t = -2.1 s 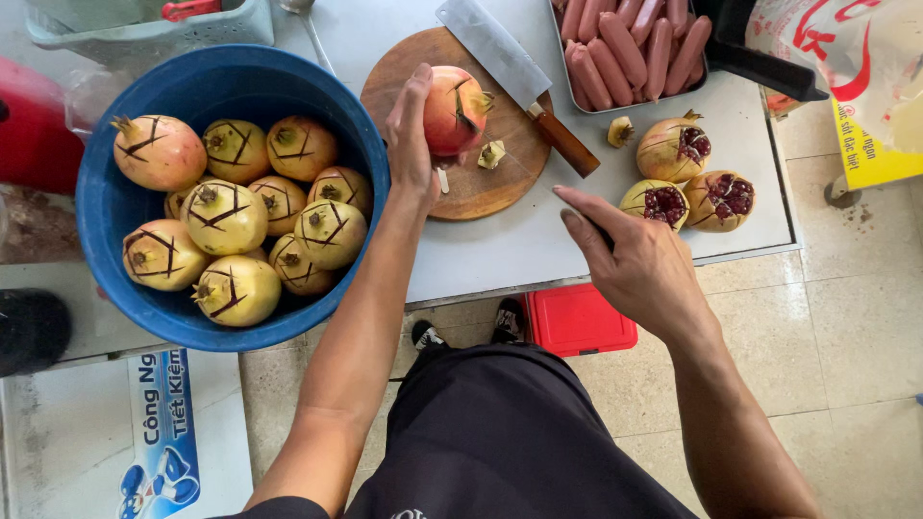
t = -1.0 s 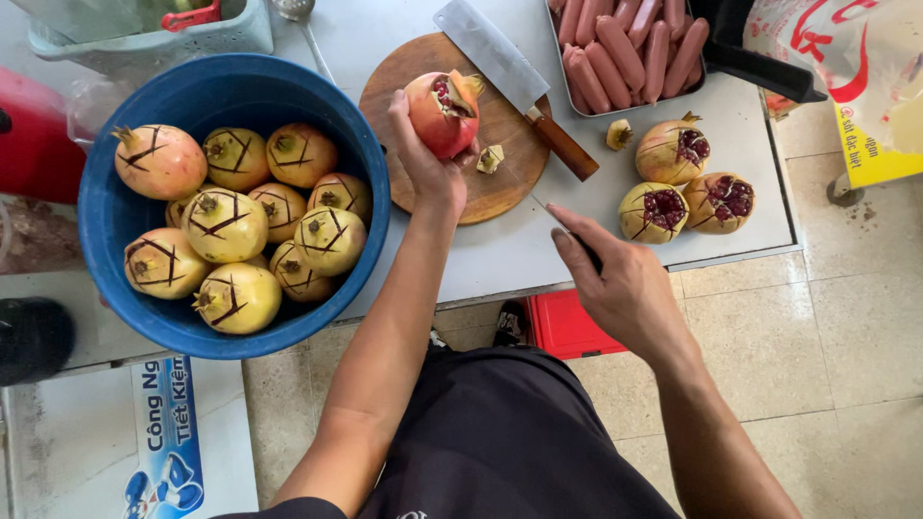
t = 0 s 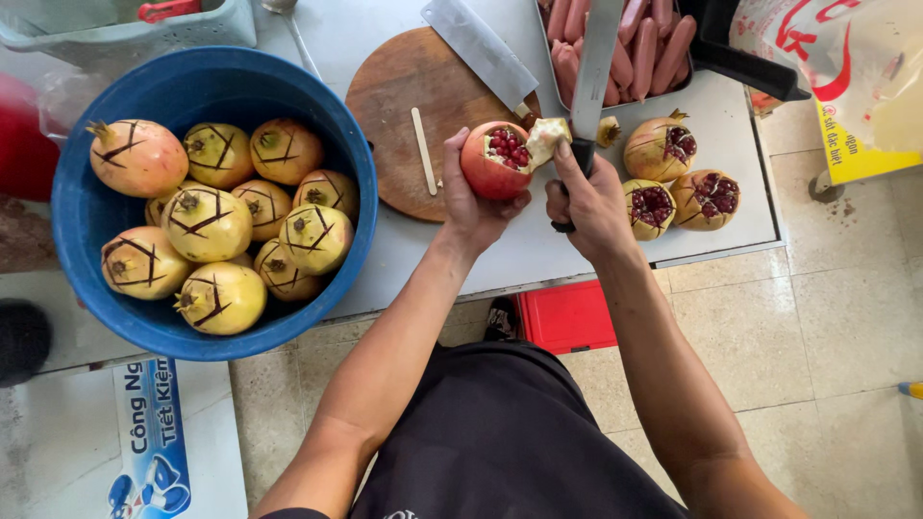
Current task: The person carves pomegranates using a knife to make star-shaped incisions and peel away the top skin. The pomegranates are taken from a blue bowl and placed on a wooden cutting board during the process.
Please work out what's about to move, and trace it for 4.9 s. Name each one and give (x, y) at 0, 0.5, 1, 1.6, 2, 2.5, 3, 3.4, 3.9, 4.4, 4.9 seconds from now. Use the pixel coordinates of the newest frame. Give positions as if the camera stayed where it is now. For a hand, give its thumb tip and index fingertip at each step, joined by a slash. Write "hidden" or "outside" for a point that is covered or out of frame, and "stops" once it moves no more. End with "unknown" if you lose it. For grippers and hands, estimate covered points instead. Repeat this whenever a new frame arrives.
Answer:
red pomegranate: (496, 160) (483, 167) (475, 160) (483, 174) (499, 155) (479, 142) (468, 119) (467, 118) (433, 72) (435, 74) (451, 100)
black-handled knife: (593, 84) (650, 81) (557, 100) (646, 73) (564, 102) (537, 115) (494, 135) (495, 140) (500, 170) (537, 154) (518, 141)
reddish pomegranate cap: (547, 138) (594, 134) (586, 162) stops
left hand: (459, 128)/(514, 143) (443, 133)/(499, 141) (429, 131)/(487, 140) (448, 138)/(490, 153) (501, 178)/(511, 138) (504, 185)/(466, 98) (490, 159)/(456, 79) (487, 152)/(455, 84) (429, 98)/(417, 48) (406, 86)/(415, 45) (477, 150)/(429, 50)
right hand: (566, 146)/(564, 168) (608, 135)/(592, 148) (524, 181)/(537, 163) (592, 141)/(592, 136) (533, 173)/(538, 174) (535, 185)/(527, 169) (518, 213)/(521, 175) (517, 218)/(522, 178) (525, 248)/(530, 210) (553, 233)/(559, 195) (534, 220)/(540, 179)

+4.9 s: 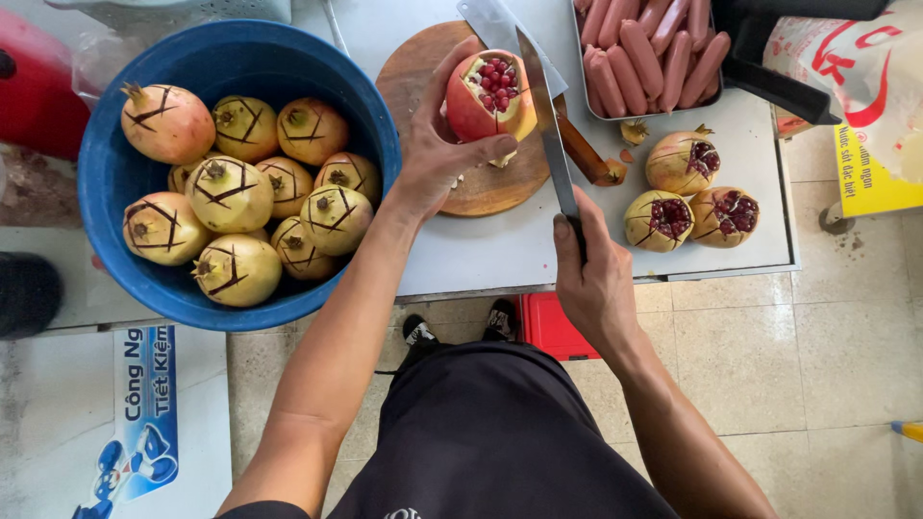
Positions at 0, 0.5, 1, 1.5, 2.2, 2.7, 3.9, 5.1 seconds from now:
red pomegranate: (490, 98) (483, 101) (497, 109) (498, 112) (447, 77) (493, 114) (462, 81) (493, 115)
black-handled knife: (552, 144) (549, 145) (522, 134) (522, 122) (543, 163) (521, 130) (556, 146) (554, 130)
left hand: (512, 149)/(472, 47) (510, 159)/(475, 52) (512, 170)/(479, 58) (512, 161)/(478, 68) (451, 104)/(430, 43) (506, 167)/(480, 59) (424, 111)/(429, 42) (514, 183)/(484, 67)
right hand: (562, 223)/(571, 183) (554, 220)/(562, 181) (538, 218)/(548, 176) (537, 206)/(547, 164) (559, 245)/(565, 205) (540, 216)/(551, 174) (563, 230)/(571, 190) (553, 212)/(563, 176)

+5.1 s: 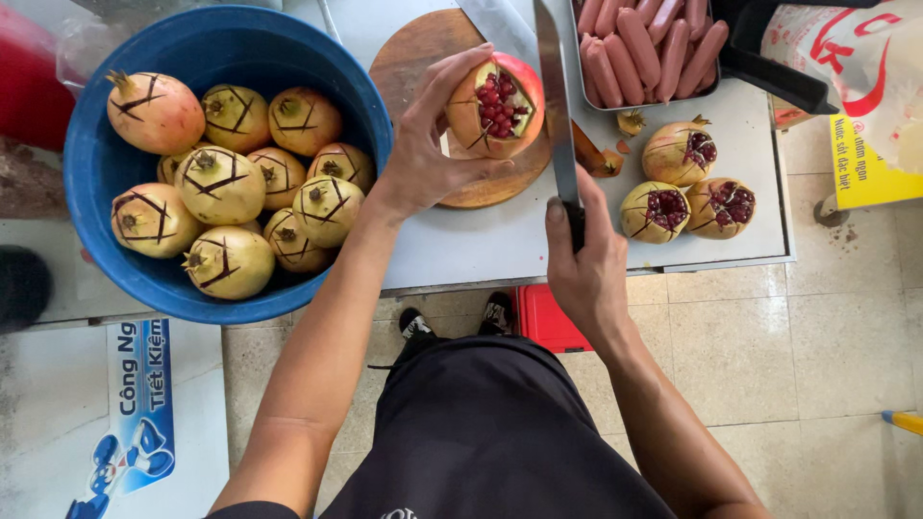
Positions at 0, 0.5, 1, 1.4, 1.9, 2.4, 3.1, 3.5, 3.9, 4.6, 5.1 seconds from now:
red pomegranate: (496, 107) (520, 140) (528, 154) (528, 155) (519, 151) (525, 150) (523, 150) (516, 135) (499, 104) (500, 101) (472, 58)
black-handled knife: (558, 123) (601, 90) (580, 89) (588, 91) (599, 103) (583, 105) (587, 100) (588, 90) (518, 103) (520, 107) (519, 160)
left hand: (516, 176)/(487, 56) (529, 198)/(523, 99) (531, 207)/(537, 118) (538, 209)/(532, 116) (536, 213)/(514, 104) (538, 205)/(524, 107) (538, 206)/(528, 109) (530, 189)/(507, 90) (511, 151)/(479, 61) (515, 147)/(480, 56) (481, 94)/(448, 19)
right hand: (556, 206)/(566, 169) (561, 163)/(563, 147) (559, 179)/(563, 156) (563, 182)/(565, 153) (559, 189)/(563, 159) (543, 185)/(559, 176) (554, 184)/(558, 163) (562, 174)/(563, 153) (538, 195)/(545, 186) (534, 196)/(544, 189) (538, 244)/(545, 231)

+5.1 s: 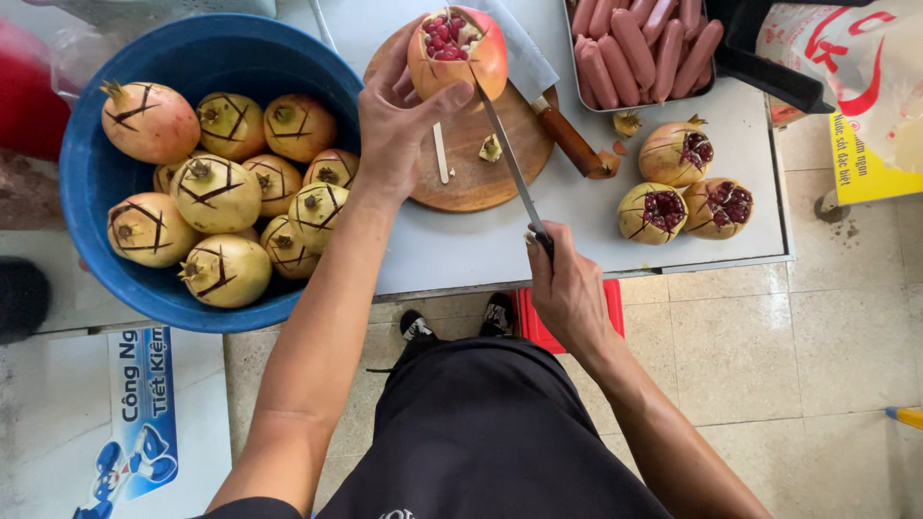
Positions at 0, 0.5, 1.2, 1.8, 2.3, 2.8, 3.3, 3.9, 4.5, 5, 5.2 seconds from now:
red pomegranate: (457, 58) (424, 62) (482, 101) (456, 78) (422, 60) (471, 116) (481, 122) (490, 140) (459, 91) (442, 79) (453, 99)
black-handled knife: (509, 159) (527, 143) (505, 111) (507, 157) (539, 172) (530, 143) (505, 142) (503, 138) (518, 183) (515, 152) (496, 135)
left hand: (468, 94)/(432, 19) (442, 94)/(406, 21) (500, 165)/(469, 41) (480, 134)/(435, 25) (424, 103)/(388, 14) (495, 182)/(467, 56) (493, 186)/(469, 68) (495, 198)/(481, 87) (462, 149)/(444, 38) (461, 133)/(420, 27) (478, 148)/(430, 48)
right hand: (530, 242)/(538, 229) (548, 230)/(551, 218) (524, 207)/(536, 197) (529, 235)/(537, 226) (552, 247)/(558, 239) (541, 231)/(548, 223) (526, 232)/(537, 221) (528, 227)/(540, 221) (546, 262)/(554, 247) (525, 208)/(541, 186) (500, 174)/(516, 138)

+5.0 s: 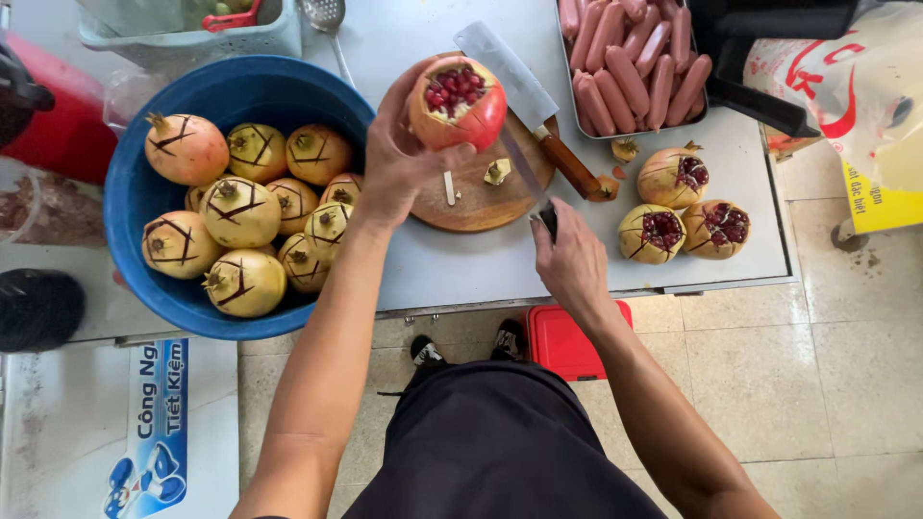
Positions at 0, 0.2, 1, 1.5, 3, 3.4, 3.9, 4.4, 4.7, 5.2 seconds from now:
red pomegranate: (457, 105) (467, 123) (498, 150) (624, 179) (593, 177) (585, 170) stops
black-handled knife: (526, 173) (509, 158) (530, 121) (684, 114) (628, 83) (443, 135) (384, 130) (485, 142) (515, 176) (516, 161)
yellow pomegranate: (327, 229) (327, 229) (327, 229) (327, 229) (327, 229) (268, 255) (254, 195) (387, 111) (420, 99) (436, 101)
yellow pomegranate cap: hidden hidden hidden hidden hidden (263, 244) (257, 167) (421, 86) (444, 77) (458, 82)
left hand: (474, 152)/(438, 60) (490, 167)/(447, 79) (525, 176)/(488, 116) (648, 216)/(618, 141) (618, 195)/(575, 133) (289, 267)/(256, 198) (284, 235)/(274, 155) (354, 70)/(419, 84) (388, 48)/(441, 74) (407, 52)/(450, 74)
right hand: (536, 226)/(551, 205) (513, 194)/(528, 160) (559, 195)/(564, 149) (698, 196)/(715, 155) (645, 184)/(665, 134) (478, 195)/(479, 152) (414, 208)/(413, 174) (503, 229)/(512, 183) (552, 234)/(555, 198) (567, 228)/(566, 192)

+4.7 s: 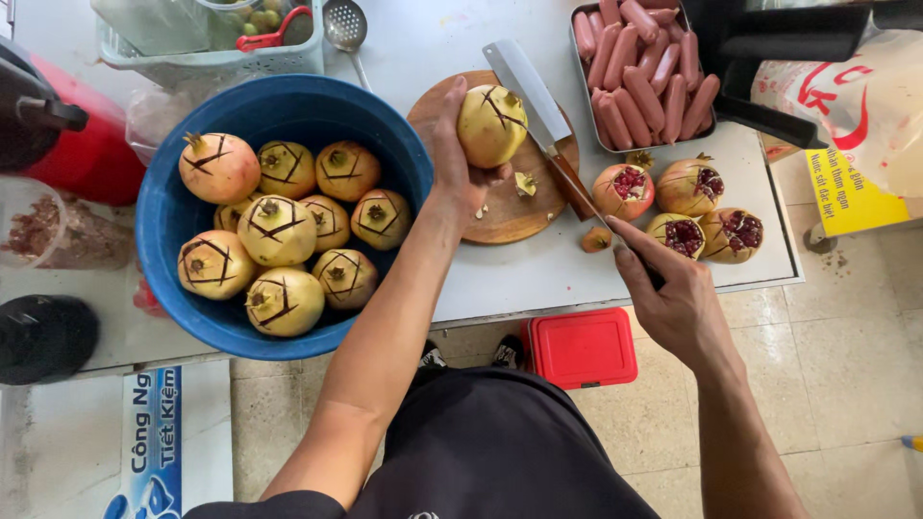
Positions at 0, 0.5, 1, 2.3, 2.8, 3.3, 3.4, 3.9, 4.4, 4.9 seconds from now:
black-handled knife: (580, 196) (581, 182) (578, 177) (583, 182) (602, 193) (615, 106) (628, 108) (632, 112) (653, 103) (586, 140)
yellow pomegranate: (492, 125) (504, 128) (505, 129) (511, 128) (504, 138) (550, 198) (544, 196) (525, 171) (545, 157) (563, 135)
yellow pomegranate cap: (506, 105) (519, 110) (519, 108) (530, 110) (517, 115) (591, 165) (601, 168) (650, 154) stops
left hand: (456, 78)/(500, 102) (474, 82)/(506, 102) (476, 84)/(513, 113) (480, 87)/(507, 110) (465, 107)/(504, 119) (526, 159)/(566, 183) (517, 157)/(561, 181) (494, 156)/(522, 138) (568, 198)/(542, 120) (565, 184)/(550, 96)
right hand: (620, 250)/(617, 216) (633, 244)/(626, 211) (629, 236)/(611, 219) (620, 238)/(619, 208) (613, 231)/(608, 205) (612, 154)/(598, 183) (624, 157)/(607, 181) (607, 165)/(606, 174) (645, 148)/(650, 137) (602, 227)/(610, 193)

